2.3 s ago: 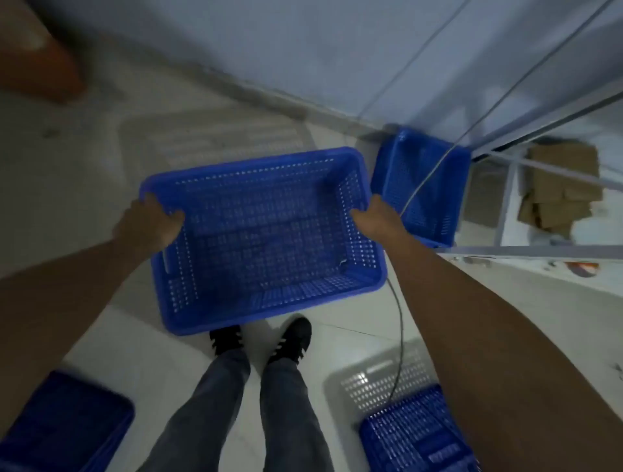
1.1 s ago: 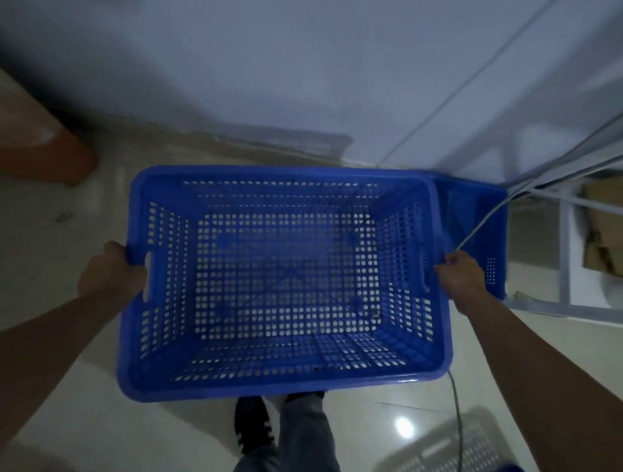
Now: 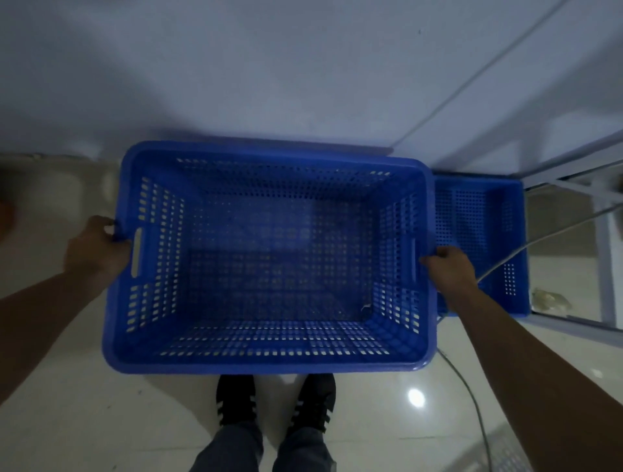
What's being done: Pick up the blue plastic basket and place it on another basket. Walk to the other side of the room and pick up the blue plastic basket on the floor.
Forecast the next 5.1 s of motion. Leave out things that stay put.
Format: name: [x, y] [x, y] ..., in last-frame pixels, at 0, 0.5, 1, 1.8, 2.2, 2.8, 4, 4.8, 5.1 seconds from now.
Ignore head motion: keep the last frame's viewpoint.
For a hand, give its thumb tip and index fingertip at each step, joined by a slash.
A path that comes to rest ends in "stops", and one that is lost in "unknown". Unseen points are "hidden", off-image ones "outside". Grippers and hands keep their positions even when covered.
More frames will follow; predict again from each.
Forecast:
blue perforated plastic basket: [274, 258] [294, 231] stops
left hand: [128, 242]/[114, 232] [146, 214]/[137, 205] unknown
right hand: [424, 261]/[430, 270] [396, 230]/[406, 221] unknown

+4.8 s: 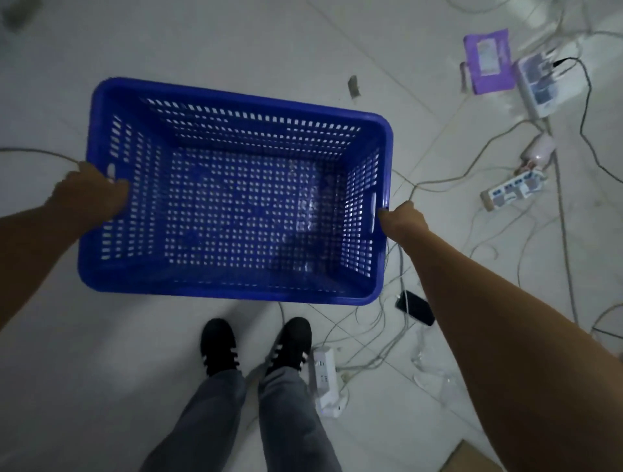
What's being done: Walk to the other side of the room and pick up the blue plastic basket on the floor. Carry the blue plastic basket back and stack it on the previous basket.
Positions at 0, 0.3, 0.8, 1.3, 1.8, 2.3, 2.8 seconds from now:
blue perforated plastic basket: [238, 198] [243, 196] [244, 199] [216, 174] hidden hidden hidden
left hand: [133, 183]/[89, 183] [135, 185]/[102, 181] [114, 193]/[82, 176] outside unknown
right hand: [384, 211]/[402, 211] [372, 209]/[385, 202] [375, 216]/[384, 204] [419, 144]/[431, 131] unknown

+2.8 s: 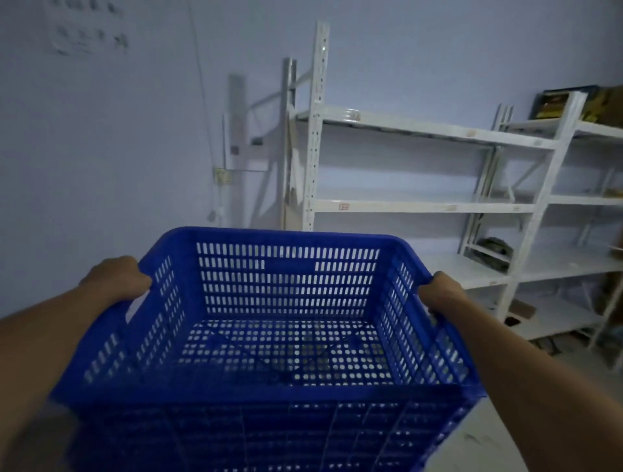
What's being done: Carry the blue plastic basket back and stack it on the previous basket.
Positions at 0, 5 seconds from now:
blue perforated plastic basket: [280, 346] [146, 363]
left hand: [147, 285]/[136, 290] [73, 377]/[66, 378]
right hand: [422, 291]/[430, 289] [211, 346]/[221, 339]

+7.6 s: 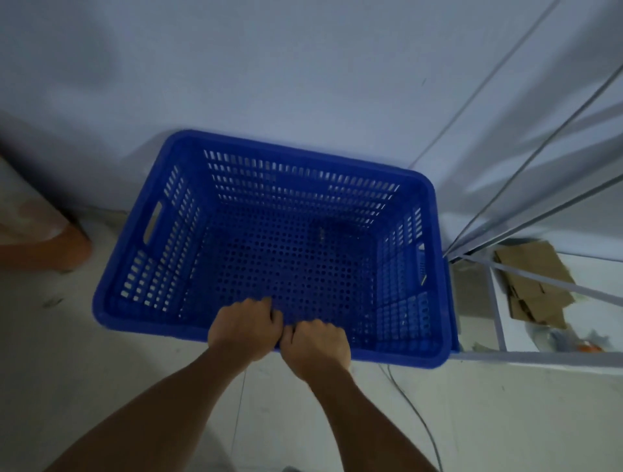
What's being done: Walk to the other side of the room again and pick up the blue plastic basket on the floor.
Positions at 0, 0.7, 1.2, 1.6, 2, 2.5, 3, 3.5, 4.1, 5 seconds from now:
blue perforated plastic basket: [282, 251] [282, 246] [281, 244] [281, 246] [256, 291] stops
left hand: [274, 305]/[263, 320] [274, 307]/[261, 323] [277, 301]/[263, 327] [277, 310]/[263, 332] [246, 302]/[221, 287] unknown
right hand: [288, 323]/[299, 348] [295, 321]/[299, 334] [299, 317]/[303, 342] [299, 322]/[301, 336] [296, 302]/[311, 312] unknown

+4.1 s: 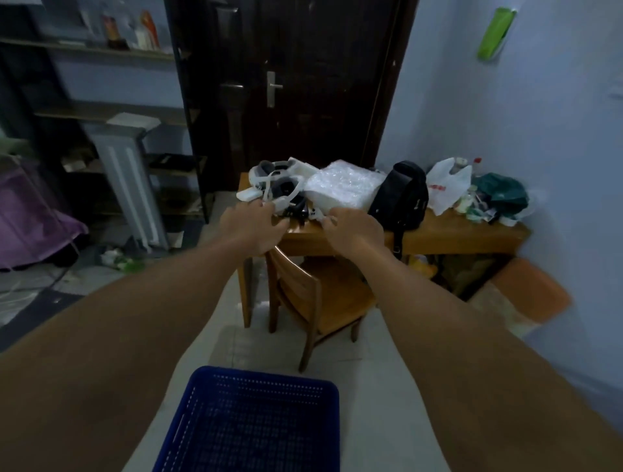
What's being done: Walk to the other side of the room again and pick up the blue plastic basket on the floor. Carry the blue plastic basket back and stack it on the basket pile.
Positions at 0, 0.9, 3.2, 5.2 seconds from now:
blue perforated plastic basket: [253, 425] [253, 425] [237, 326] hidden
left hand: [288, 219]/[273, 209] [213, 356]/[200, 361] [105, 242]/[102, 237] unknown
right hand: [325, 213]/[329, 214] [321, 377]/[334, 381] [419, 314]/[419, 324] unknown

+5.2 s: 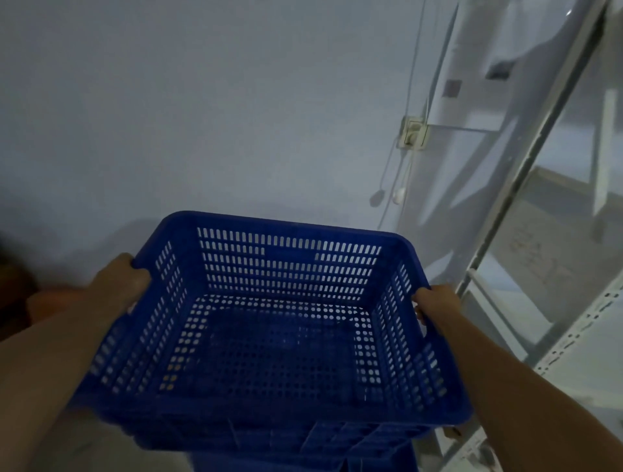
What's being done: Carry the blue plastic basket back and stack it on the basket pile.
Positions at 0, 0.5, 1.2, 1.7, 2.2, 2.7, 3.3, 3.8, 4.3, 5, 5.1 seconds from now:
blue perforated plastic basket: hidden [283, 320] [271, 313] [274, 310] [272, 314] [273, 314] [274, 313] [271, 308] stops

